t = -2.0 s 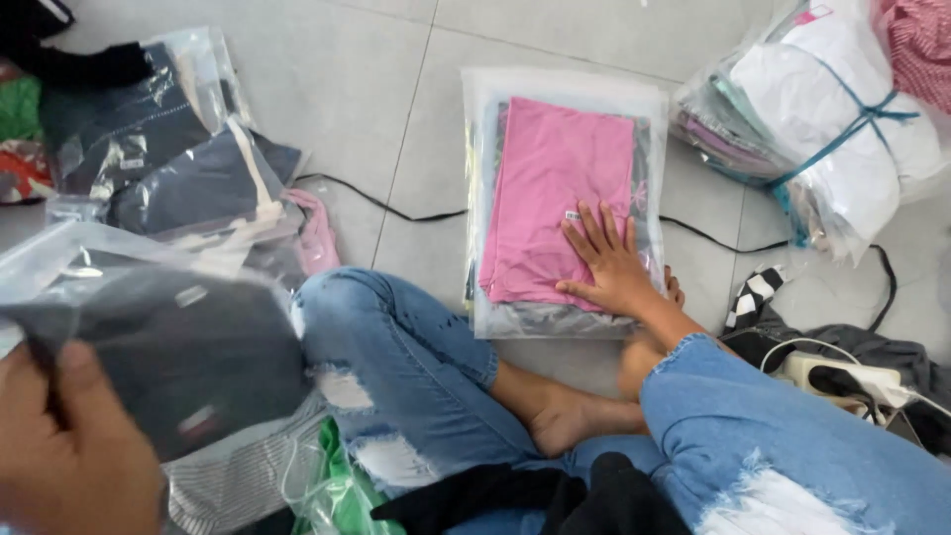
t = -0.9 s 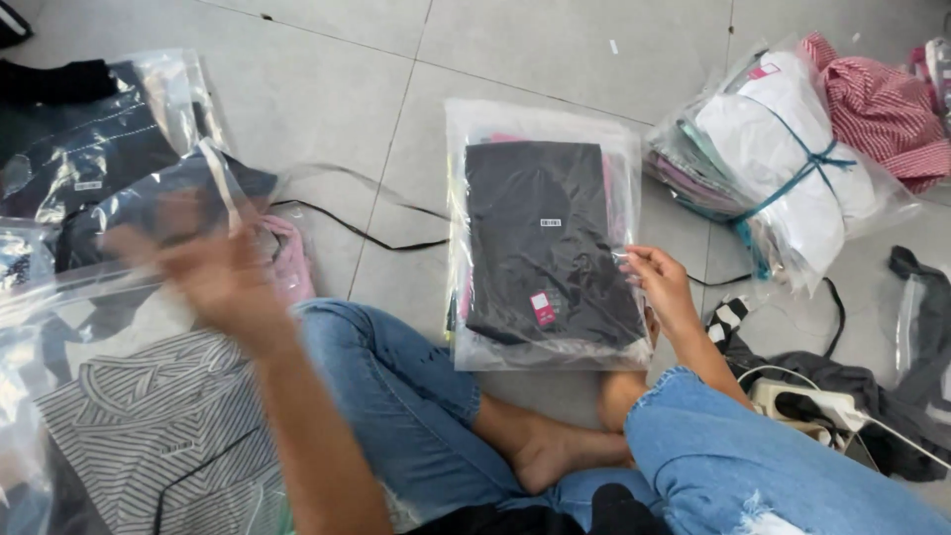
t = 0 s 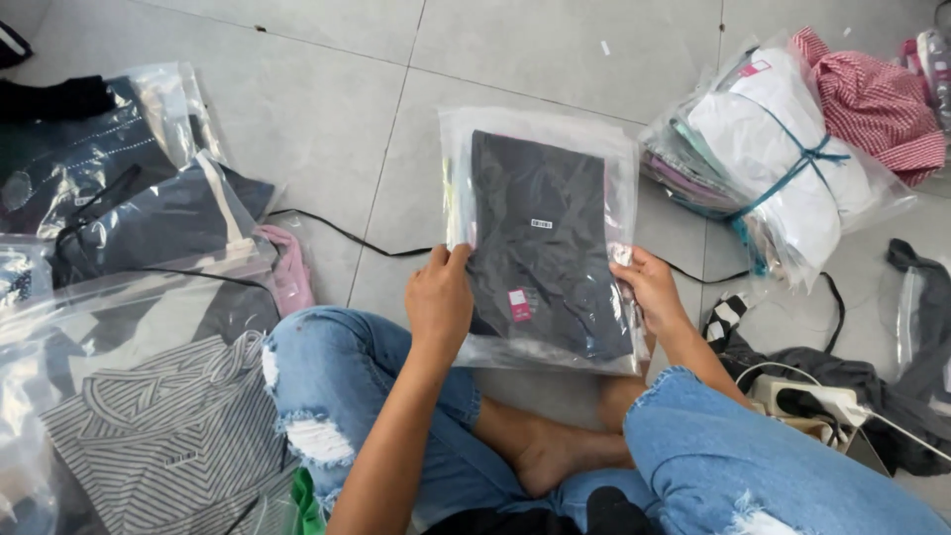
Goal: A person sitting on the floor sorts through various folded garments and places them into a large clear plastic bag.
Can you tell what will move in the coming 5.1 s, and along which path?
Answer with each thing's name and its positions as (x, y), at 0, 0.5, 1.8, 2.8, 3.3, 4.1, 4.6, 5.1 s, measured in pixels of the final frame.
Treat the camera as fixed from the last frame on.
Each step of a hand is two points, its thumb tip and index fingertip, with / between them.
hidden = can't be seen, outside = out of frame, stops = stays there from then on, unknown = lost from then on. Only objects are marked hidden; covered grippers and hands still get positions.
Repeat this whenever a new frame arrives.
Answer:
dark gray garment in clear bag: (544, 244) (542, 234) (528, 232) (538, 224) (539, 230) (544, 232) (549, 234) (557, 225)
stack of bagged folded garments: (538, 245) (538, 245) (538, 245) (538, 245) (538, 245) (538, 245) (519, 246) (530, 237)
left hand: (455, 267)/(466, 252) (475, 295)/(456, 287) (455, 264)/(441, 262) (455, 254)/(441, 265) (456, 256)/(444, 260) (465, 262)/(447, 268) (481, 241)/(489, 246) (456, 249)/(443, 245)
right hand: (613, 268)/(615, 253) (619, 270)/(629, 257) (559, 290)/(582, 243) (580, 268)/(591, 234) (520, 270)/(520, 265) (485, 276)/(509, 279) (499, 288)/(516, 287) (522, 266)/(523, 271)

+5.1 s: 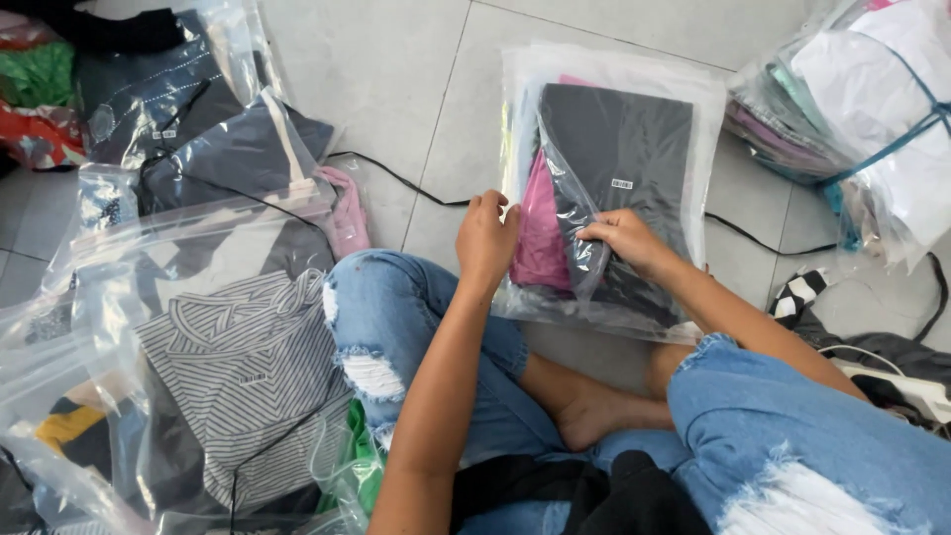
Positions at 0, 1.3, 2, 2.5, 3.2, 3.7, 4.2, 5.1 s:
left hand: (518, 211)/(505, 206) (523, 220)/(509, 227) (540, 228)/(540, 239) (514, 212)/(507, 211) (544, 227)/(544, 242) (533, 220)/(542, 222) (524, 237)/(510, 241) (517, 230)/(509, 230)
right hand: (581, 233)/(582, 238) (574, 247)/(580, 241) (556, 249)/(571, 239) (560, 253)/(570, 239) (556, 254)/(570, 241) (549, 257)/(570, 244) stops

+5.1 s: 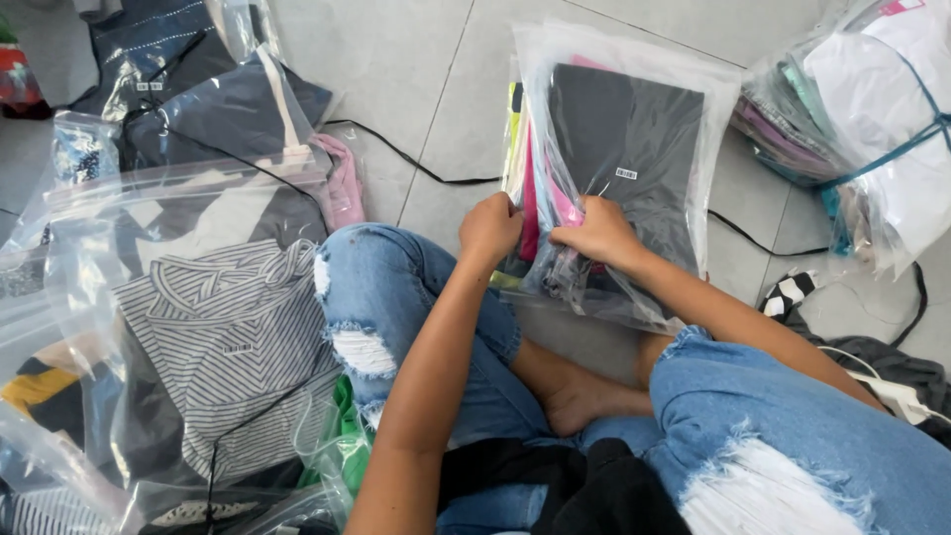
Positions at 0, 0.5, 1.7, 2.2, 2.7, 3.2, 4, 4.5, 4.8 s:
dark gray garment in clear bag: (627, 180) (632, 178) (626, 184) (624, 182) (625, 182) (621, 184) (626, 196) (610, 195) (610, 195)
left hand: (519, 217)/(511, 217) (534, 220)/(540, 217) (534, 213)/(528, 216) (540, 211)/(531, 218) (541, 210)/(535, 214) (539, 211)/(534, 217) (522, 201)/(515, 214) (527, 219)/(516, 220) (520, 219)/(510, 223)
right hand: (545, 240)/(567, 229) (532, 239)/(567, 226) (544, 241)/(566, 233) (550, 241)/(570, 232) (549, 240)/(572, 232) (547, 243)/(569, 233) (566, 203)/(572, 238) (566, 236)/(567, 238) (563, 239)/(565, 232)

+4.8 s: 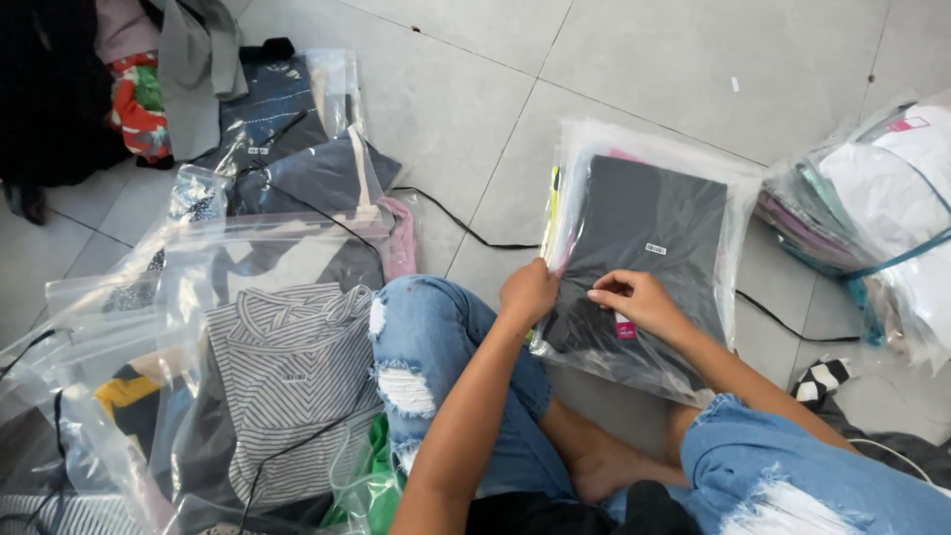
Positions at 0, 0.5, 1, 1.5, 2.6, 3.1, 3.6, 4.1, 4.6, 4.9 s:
dark gray garment in clear bag: (643, 260) (658, 179) stops
striped top in clear bag: (291, 382) (291, 382) (291, 382) (291, 382) (560, 337) (638, 292) (640, 286) (647, 285) (640, 278) (640, 279)
left hand: (553, 276)/(543, 279) (558, 276)/(534, 292) (555, 318)/(526, 309) (289, 336)/(207, 336) (559, 384)/(580, 367) (569, 243)/(547, 231) (548, 271)/(533, 265) (554, 276)/(536, 260) (544, 274)/(538, 270) (548, 275)/(530, 261)
right hand: (595, 298)/(596, 291) (593, 321)/(597, 265) (580, 349)/(587, 275) (571, 358)/(571, 282) (603, 363)/(593, 298) (679, 289)/(707, 277) (706, 293)/(719, 287) (714, 300)/(720, 296) (700, 313)/(712, 300) (693, 316)/(701, 305)

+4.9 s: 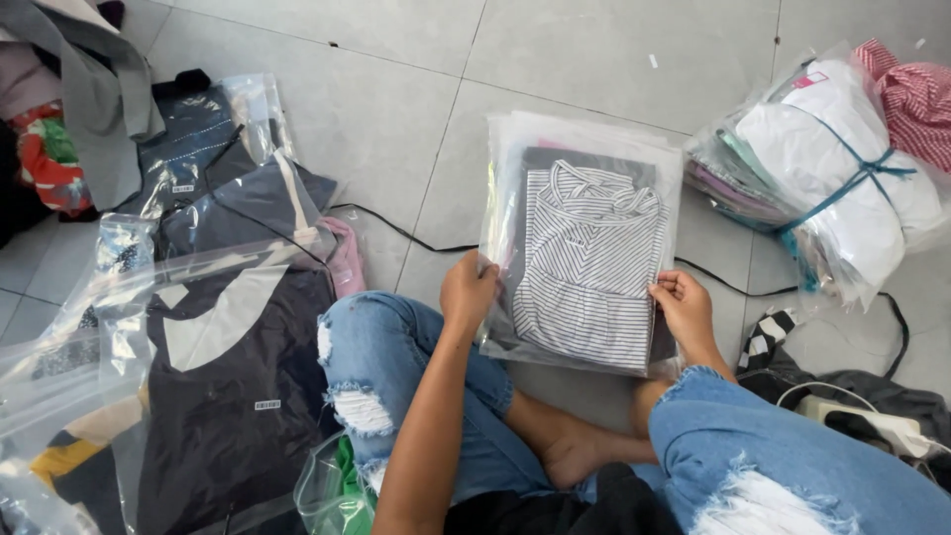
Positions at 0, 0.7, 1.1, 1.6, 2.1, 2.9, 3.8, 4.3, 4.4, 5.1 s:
left hand: (497, 271)/(479, 258) (508, 252)/(469, 261) (525, 267)/(488, 274) (537, 260)/(498, 265) (537, 256)/(502, 259) (532, 265)/(488, 266) (534, 273)/(496, 275) (534, 275)/(489, 278) (533, 276)/(487, 276) (477, 255)/(479, 266)
right hand: (649, 289)/(656, 278) (658, 270)/(673, 269) (640, 275)/(659, 281) (632, 271)/(655, 273) (659, 268)/(660, 263) (663, 272)/(672, 276) (657, 276)/(694, 263) (668, 287)/(680, 290) (669, 288)/(680, 292) (677, 290)/(681, 291)

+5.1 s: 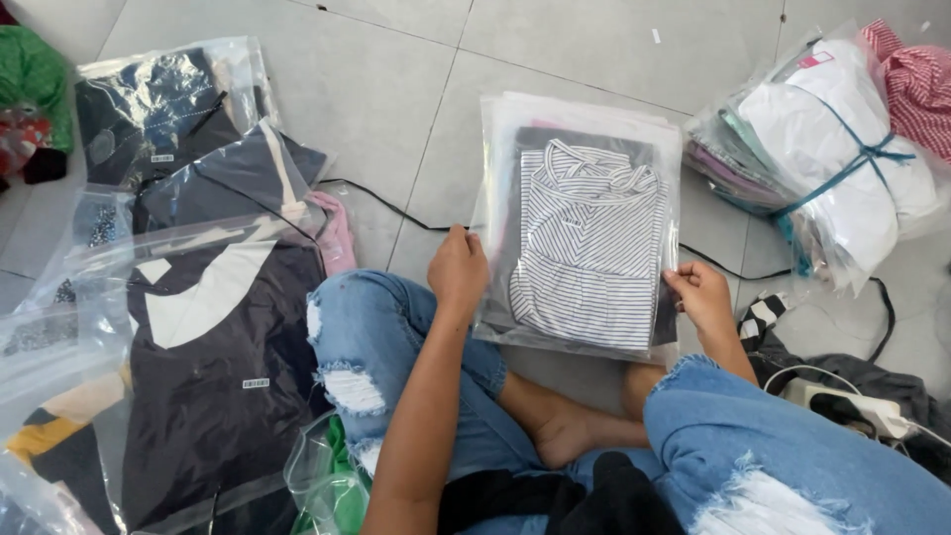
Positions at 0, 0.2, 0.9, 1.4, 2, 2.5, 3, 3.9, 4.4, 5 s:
black and white garment in clear bag: (223, 357) (223, 357) (223, 357) (223, 357) (223, 357) (223, 357) (223, 357) (227, 343) (254, 272) (489, 357)
left hand: (469, 235)/(471, 247) (469, 236)/(469, 247) (471, 237)/(473, 252) (474, 241)/(475, 253) (475, 241)/(475, 253) (476, 243)/(477, 256) (474, 242)/(465, 258) (213, 359)/(138, 365) (314, 339)/(283, 327) (571, 418)/(556, 404)
right hand: (669, 273)/(672, 275) (675, 264)/(686, 266) (668, 266)/(667, 270) (641, 256)/(681, 219) (583, 297)/(598, 240) (586, 297)/(601, 242) (585, 295)/(600, 241) (590, 295)/(606, 240) stops

